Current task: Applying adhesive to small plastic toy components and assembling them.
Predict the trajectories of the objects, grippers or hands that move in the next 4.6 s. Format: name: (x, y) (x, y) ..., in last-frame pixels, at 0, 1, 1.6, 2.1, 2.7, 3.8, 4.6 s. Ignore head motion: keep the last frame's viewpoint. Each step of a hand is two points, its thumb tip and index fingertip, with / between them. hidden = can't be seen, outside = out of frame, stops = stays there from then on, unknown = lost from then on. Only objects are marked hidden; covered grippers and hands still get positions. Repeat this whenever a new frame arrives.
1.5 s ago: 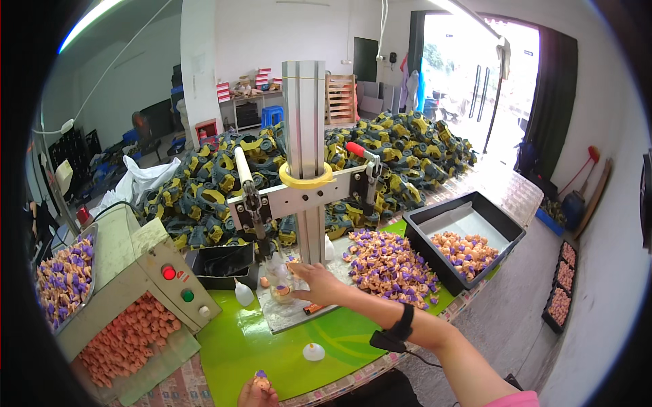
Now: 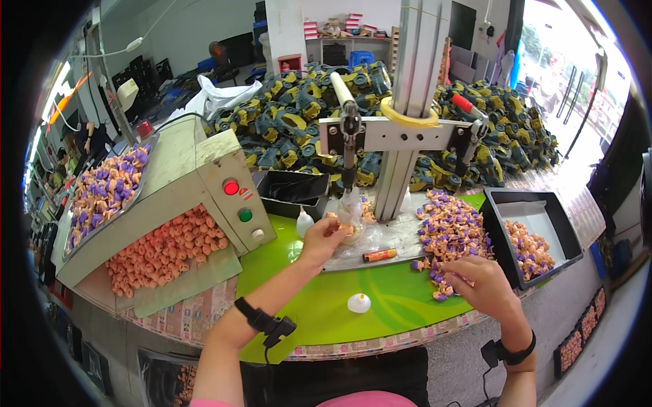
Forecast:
long white press lever: (341, 90) (402, 123) (388, 207) stops
left hand: (348, 231)/(344, 228) (353, 232)/(348, 224) (267, 258)/(264, 242) (204, 265)/(202, 258) (263, 228)/(268, 234) (259, 228)/(272, 233) (177, 215)/(167, 207)
right hand: (452, 275)/(452, 268) (361, 93)/(364, 71) (387, 393)/(391, 387) unknown

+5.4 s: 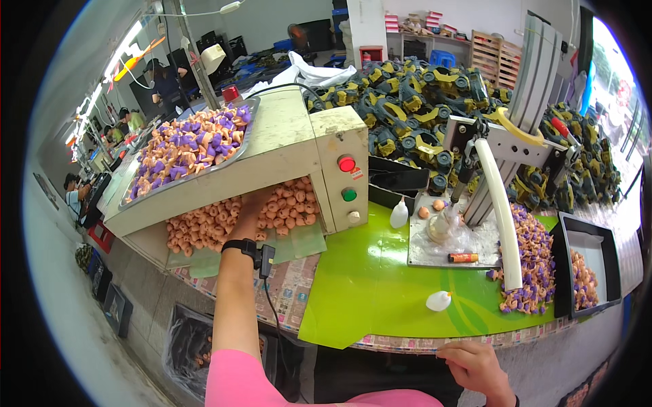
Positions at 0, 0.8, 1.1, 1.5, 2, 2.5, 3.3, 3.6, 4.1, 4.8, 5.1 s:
white glue bottle with yellow tip: (438, 301) (438, 301) (438, 301) (435, 299) (456, 328) (477, 335) (474, 336) (471, 335) (471, 334) (470, 339) (470, 342)
peach doll head: hidden hidden hidden hidden (406, 317) (429, 321) (426, 322) stops
left hand: (254, 208)/(247, 198) (359, 285)/(363, 276) (377, 295)/(383, 280) (369, 293)/(384, 285) (404, 310)/(417, 309) (421, 318)/(431, 314) (418, 321)/(428, 314) stops
right hand: (450, 358)/(442, 356) (445, 354)/(438, 350) (454, 330)/(449, 323) (424, 308)/(436, 288) (438, 339)/(448, 319) (460, 345)/(482, 328) (455, 345)/(475, 332) (452, 344)/(473, 330) (453, 343)/(473, 329) (453, 347)/(473, 333) (453, 348)/(472, 336)

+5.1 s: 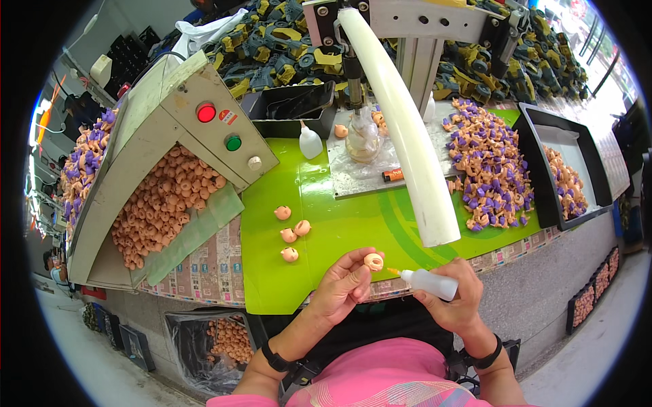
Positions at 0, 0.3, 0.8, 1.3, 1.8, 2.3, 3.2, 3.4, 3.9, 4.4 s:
long white press lever: (406, 120) (406, 120) (406, 120) (406, 120) (406, 120) (406, 120) (409, 103) outside outside outside
white glue bottle with yellow tip: (433, 284) (429, 258) (388, 235) (397, 232) stops
peach doll head: (373, 261) (369, 260) (360, 260) (365, 271) (389, 278) (395, 285) (368, 266) (356, 271) (307, 270) (308, 265)
purple and peach doll body: hidden hidden hidden (460, 170) (409, 273) (410, 278) (381, 258) (367, 263) (310, 259) (310, 253)
left hand: (364, 268)/(372, 251) (360, 269)/(366, 247) (351, 270)/(357, 249) (354, 277)/(362, 259) (378, 283)/(388, 268) (387, 290)/(393, 277) (358, 267)/(371, 258) (346, 274)/(361, 265) (302, 268)/(310, 262) (294, 262)/(309, 262)
right hand: (416, 292)/(436, 274) (414, 263)/(432, 245) (403, 249)/(405, 224) (444, 190)/(442, 181) (408, 285)/(406, 269) (405, 289)/(409, 269) (362, 144)/(380, 54) outside (416, 119)/(424, 112) (345, 149)/(349, 145)

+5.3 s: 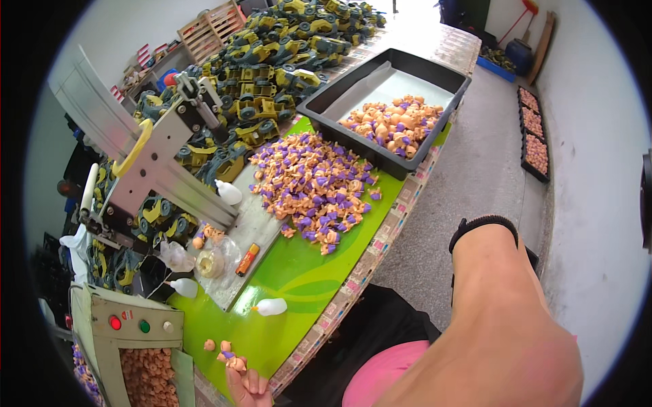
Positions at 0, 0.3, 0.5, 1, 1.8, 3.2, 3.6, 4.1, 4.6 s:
long white press lever: (90, 186) (90, 186) (90, 186) (90, 186) (90, 186) (90, 186) (90, 189) (54, 265) (159, 275)
peach doll head: (236, 364) (234, 370) (234, 369) (229, 357) (210, 282) (211, 269) (212, 265) (209, 264) hidden
purple and peach doll body: (227, 355) (226, 361) (225, 360) (222, 348) (202, 276) (210, 264) (210, 260) hidden hidden
left hand: (230, 371)/(236, 366) (227, 373)/(232, 362) (224, 373)/(228, 358) (220, 362)/(222, 346) (211, 284)/(208, 279) (215, 270)/(204, 266) (215, 264)/(207, 263) (216, 267)/(208, 267) (226, 310)/(218, 300)
right hand: outside outside outside (500, 376)/(464, 382) (409, 363)/(388, 355) (259, 210)/(238, 235) (101, 208)/(106, 170) unknown

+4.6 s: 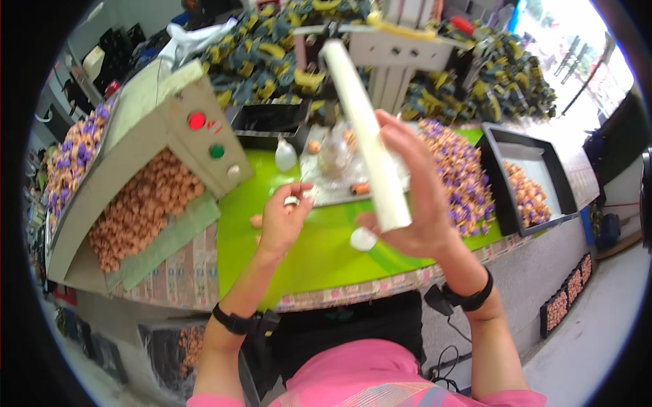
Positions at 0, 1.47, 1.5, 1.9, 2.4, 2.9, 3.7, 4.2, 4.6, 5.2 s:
peach doll head: hidden (305, 245) (307, 246) (309, 254) (322, 231) (306, 226) (285, 218) hidden hidden hidden
left hand: (314, 204)/(313, 191) (318, 249)/(316, 233) (321, 252)/(319, 238) (320, 258)/(318, 249) (337, 236)/(331, 222) (345, 241)/(346, 231) (299, 207)/(299, 202) (332, 246)/(336, 241) (378, 333)/(380, 323) (431, 362)/(432, 345)
right hand: (360, 212)/(377, 131) (403, 257)/(404, 242) (401, 256)/(402, 240) (386, 250)/(390, 226) (313, 355)/(301, 323) (290, 351)/(281, 332) (291, 357)/(272, 341) (294, 358)/(273, 344) (365, 288)/(360, 274) (416, 260)/(407, 250)

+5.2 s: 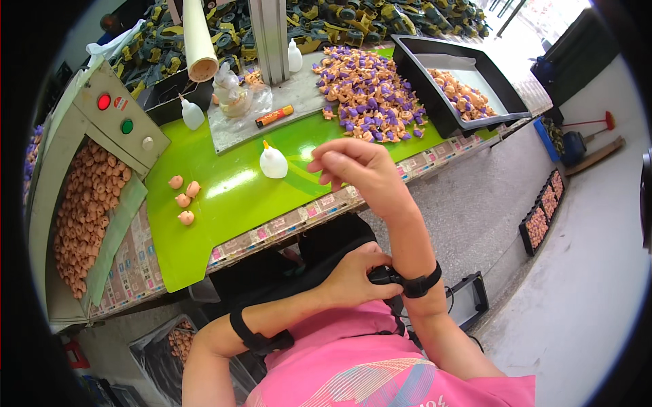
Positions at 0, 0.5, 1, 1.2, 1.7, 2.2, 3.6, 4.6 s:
white glue bottle with yellow tip: (273, 162) (273, 162) (273, 162) (273, 162) (273, 162) (281, 164) (301, 204) (307, 209)
peach doll head: hidden hidden hidden hidden (319, 260) (232, 220) (257, 213) (256, 215)
left hand: (398, 290)/(394, 270) (392, 309)/(384, 297) (410, 310)/(402, 301) (406, 301)/(403, 282) (335, 267)/(337, 250) (237, 227)/(237, 202) (254, 224)/(254, 206) (253, 223)/(253, 206)
right hand: (323, 163)/(314, 157) (347, 191)/(345, 185) (341, 215)/(337, 208) (355, 172)/(354, 164) (350, 167)/(349, 160) (279, 178)/(282, 147) (293, 226)/(305, 195) (299, 229)/(311, 199)

